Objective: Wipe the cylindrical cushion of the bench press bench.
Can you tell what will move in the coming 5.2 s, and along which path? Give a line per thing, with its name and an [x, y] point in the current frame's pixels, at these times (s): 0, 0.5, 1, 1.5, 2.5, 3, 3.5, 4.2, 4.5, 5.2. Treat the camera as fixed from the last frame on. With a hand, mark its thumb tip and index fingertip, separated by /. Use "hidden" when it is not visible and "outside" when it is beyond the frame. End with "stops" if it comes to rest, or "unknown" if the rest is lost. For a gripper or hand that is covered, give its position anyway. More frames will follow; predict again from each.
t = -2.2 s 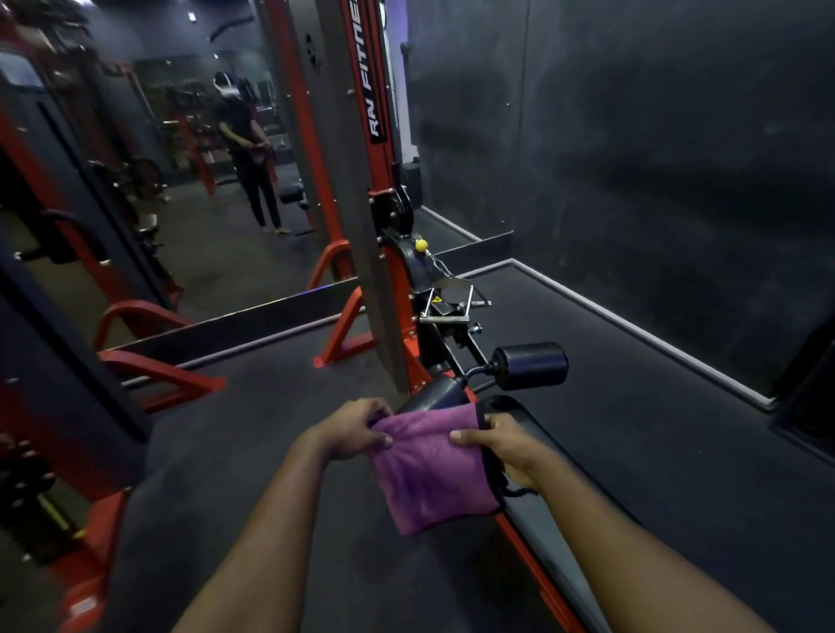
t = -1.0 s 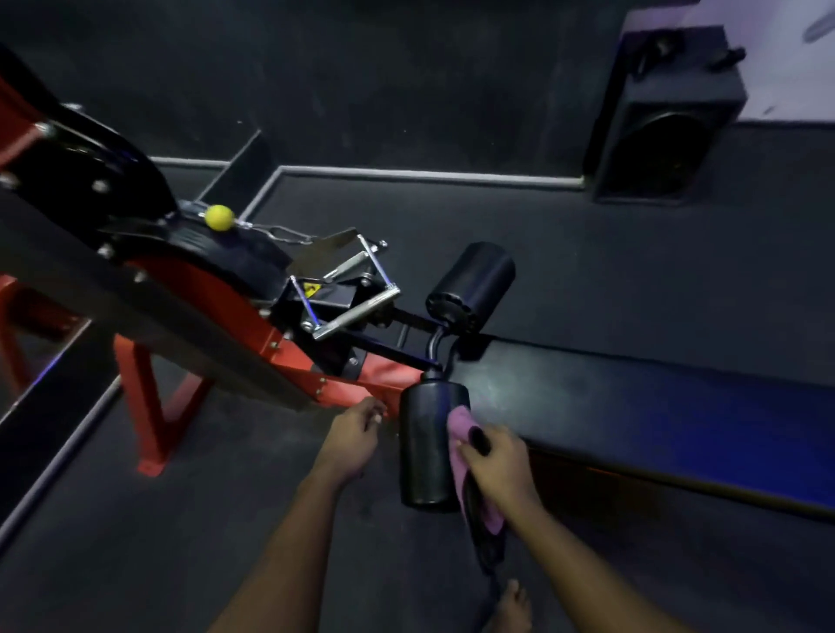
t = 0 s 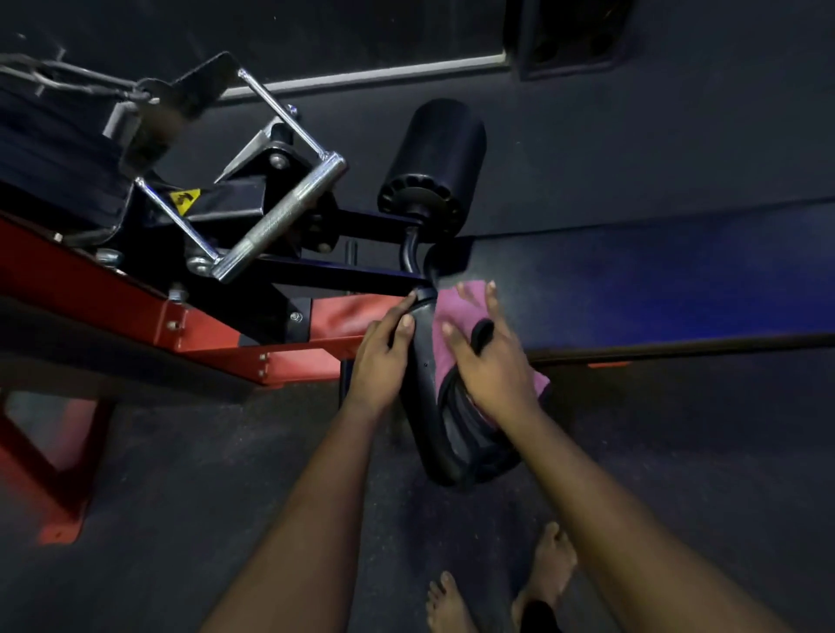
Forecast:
pink cleaning cloth: [470, 359] [458, 353] [469, 361] [478, 379] [510, 422] [490, 367] [476, 349] [494, 351] [507, 414] [517, 401]
right hand: [445, 324]/[465, 278] [428, 303]/[441, 263] [443, 308]/[458, 273] [429, 334]/[447, 289] [484, 392]/[505, 339] [468, 331]/[477, 304] [455, 298]/[466, 254] [478, 314]/[480, 315] [488, 372]/[503, 333] [508, 351]/[492, 366]

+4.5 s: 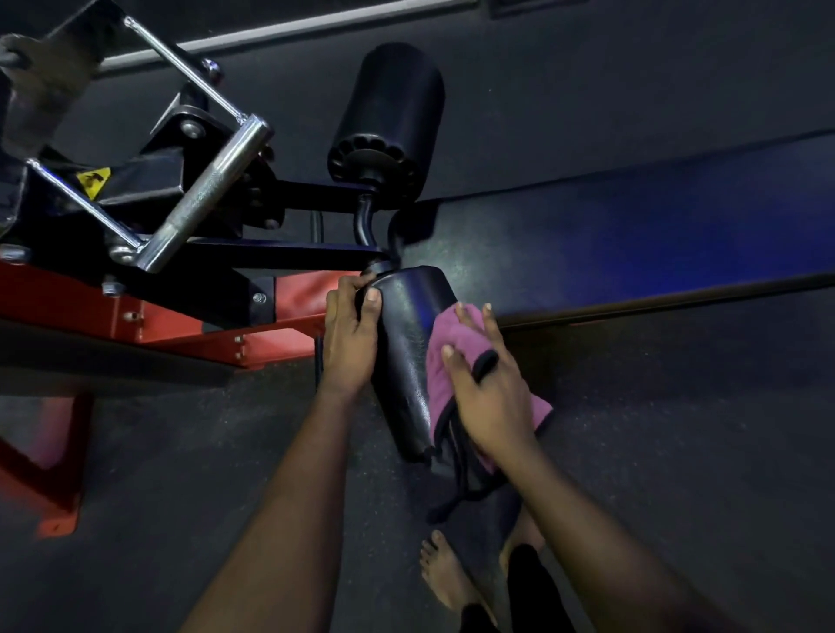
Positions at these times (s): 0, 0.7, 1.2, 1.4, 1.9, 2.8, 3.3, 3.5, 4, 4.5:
pink cleaning cloth: [467, 389] [484, 372] [457, 319] [470, 327] [439, 338] [447, 365] [453, 357] [460, 381] [471, 388] [474, 391]
right hand: [444, 348]/[462, 305] [471, 321]/[458, 338] [433, 256]/[440, 274] [442, 271]/[446, 291] [385, 298]/[404, 244] [397, 375]/[404, 293] [413, 332]/[442, 275] [422, 354]/[446, 296] [453, 347]/[480, 310] [464, 348]/[476, 346]

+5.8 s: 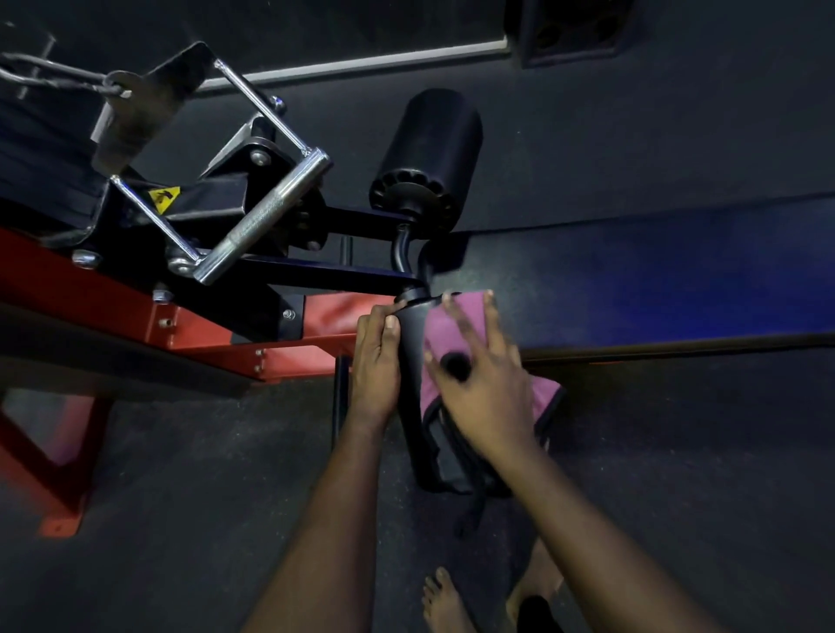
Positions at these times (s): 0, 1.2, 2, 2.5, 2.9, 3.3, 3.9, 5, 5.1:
pink cleaning cloth: [470, 381] [492, 428] [504, 399] [474, 390] [470, 385] [464, 370] [457, 356] [501, 418] [493, 435]
left hand: [393, 316]/[408, 311] [391, 316]/[403, 320] [384, 320]/[398, 308] [386, 323]/[396, 313] [385, 320]/[398, 313] [380, 322]/[394, 319] [376, 326]/[390, 326] [375, 325]/[385, 304] [399, 313]/[402, 306]
right hand: [420, 358]/[449, 289] [461, 382]/[501, 333] [482, 351]/[474, 357] [426, 345]/[453, 291] [411, 354]/[455, 296] [392, 344]/[456, 284] [438, 308]/[475, 300] [479, 383]/[503, 391] [462, 423]/[508, 385]

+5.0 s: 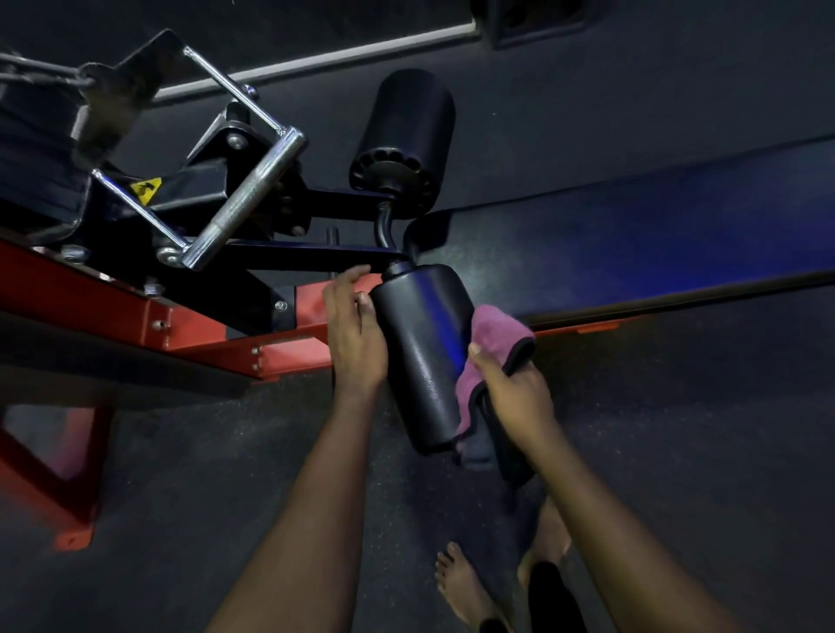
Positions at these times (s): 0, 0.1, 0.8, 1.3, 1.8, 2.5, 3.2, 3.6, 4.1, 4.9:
pink cleaning cloth: [493, 376] [486, 390] [479, 373] [456, 325] [476, 298] [468, 381] [452, 339] [452, 351] [463, 335] [470, 389]
left hand: [365, 298]/[373, 278] [386, 283]/[389, 279] [376, 295]/[381, 303] [375, 295]/[380, 302] [375, 297]/[381, 304] [389, 289]/[379, 304] [382, 290]/[377, 305] [379, 293]/[377, 307] [377, 292]/[375, 307] [376, 289]/[383, 299]
right hand: [469, 342]/[494, 353] [455, 379]/[497, 345] [440, 377]/[464, 308] [427, 298]/[451, 265] [447, 262]/[441, 281] [422, 436]/[437, 334] [409, 310]/[435, 251] [407, 349]/[424, 272] [432, 291]/[461, 301] [435, 375]/[474, 325]

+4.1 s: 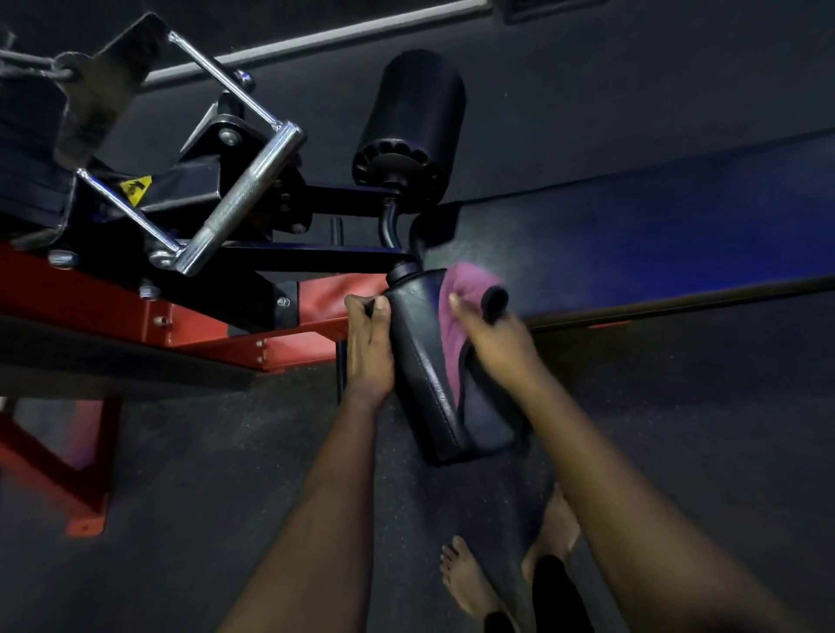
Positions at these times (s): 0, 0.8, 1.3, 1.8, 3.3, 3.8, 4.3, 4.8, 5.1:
pink cleaning cloth: [472, 342] [479, 402] [459, 316] [456, 308] [466, 338] [478, 348] [521, 379] [522, 386] [784, 414]
left hand: [381, 296]/[379, 312] [380, 294]/[387, 304] [379, 305]/[379, 313] [374, 304]/[376, 316] [396, 300]/[389, 305] [395, 303]/[390, 312] [391, 304]/[390, 315] [362, 302]/[378, 287] [577, 301]/[597, 186]
right hand: [440, 298]/[469, 304] [442, 388]/[484, 333] [431, 256]/[455, 281] [419, 258]/[447, 279] [431, 298]/[466, 261] [444, 298]/[469, 270] [493, 333]/[489, 333] [512, 336]/[535, 309] outside

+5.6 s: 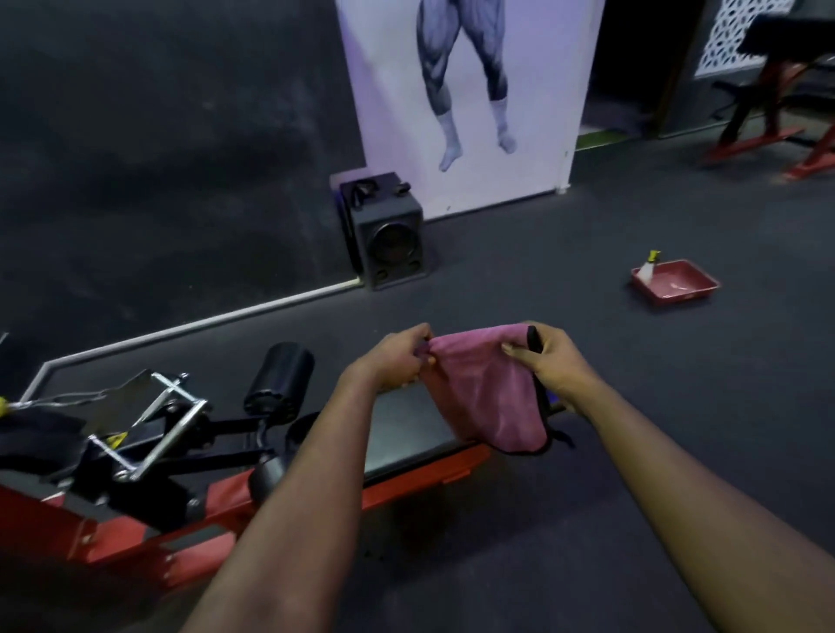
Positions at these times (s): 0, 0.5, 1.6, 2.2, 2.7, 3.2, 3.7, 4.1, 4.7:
pink cleaning cloth: [493, 385] [603, 300] [577, 185] [462, 176] [380, 199] [337, 251] [300, 309] [274, 351] [282, 366]
left hand: [428, 361]/[428, 353] [547, 265]/[551, 263] [549, 181]/[545, 180] [438, 175]/[438, 172] [360, 184]/[361, 193] [317, 246]/[320, 253] [284, 316]/[293, 323] [243, 350]/[266, 370] [267, 370]/[282, 381]
right hand: [503, 348]/[501, 342] [621, 271]/[630, 273] [589, 167]/[598, 165] [460, 158]/[462, 160] [358, 184]/[358, 185] [302, 248]/[296, 244] [244, 321]/[248, 319] [250, 377]/[247, 389] [256, 374]/[249, 391]

